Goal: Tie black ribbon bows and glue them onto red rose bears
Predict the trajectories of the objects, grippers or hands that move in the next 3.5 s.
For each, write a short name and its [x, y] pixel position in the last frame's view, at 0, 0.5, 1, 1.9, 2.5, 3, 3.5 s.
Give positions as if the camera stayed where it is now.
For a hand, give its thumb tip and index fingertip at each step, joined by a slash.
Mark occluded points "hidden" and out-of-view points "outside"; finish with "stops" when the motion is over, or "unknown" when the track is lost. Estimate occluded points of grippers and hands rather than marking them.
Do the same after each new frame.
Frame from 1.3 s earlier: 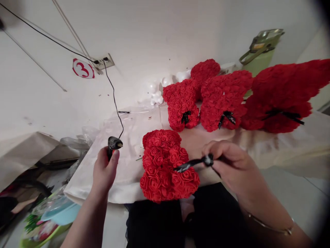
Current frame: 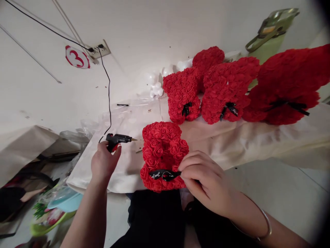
black ribbon bow: [170, 175] [162, 166] [169, 145] [167, 143] [163, 148] stops
black hot glue gun: [117, 141] [118, 147] stops
left hand: [120, 147]/[108, 144] [136, 149]/[142, 139] [162, 144]/[161, 148] [159, 145]/[163, 141] [165, 160]/[163, 149] [169, 171]/[161, 155] [136, 167]/[141, 154]
right hand: [185, 174]/[181, 182] [177, 166]/[171, 167] [182, 155]/[180, 144] [178, 161]/[175, 162] [178, 161]/[175, 162] [178, 162]/[174, 161] [190, 151]/[177, 150]

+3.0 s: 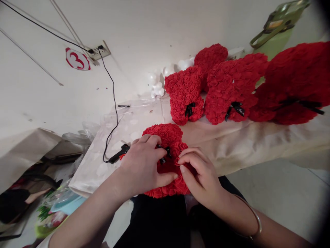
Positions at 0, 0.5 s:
left hand: [174, 177]/[165, 159] [139, 173]/[143, 158]
right hand: [183, 167]/[180, 166] [196, 155]/[181, 153]

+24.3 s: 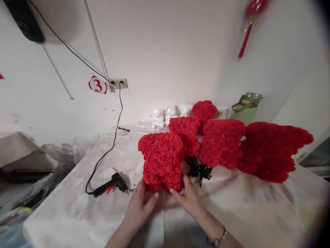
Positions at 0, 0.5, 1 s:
red rose bear: [161, 162] [161, 192] [161, 182]
right hand: [174, 187]/[178, 170] [187, 207]/[178, 195] [188, 207]/[186, 186]

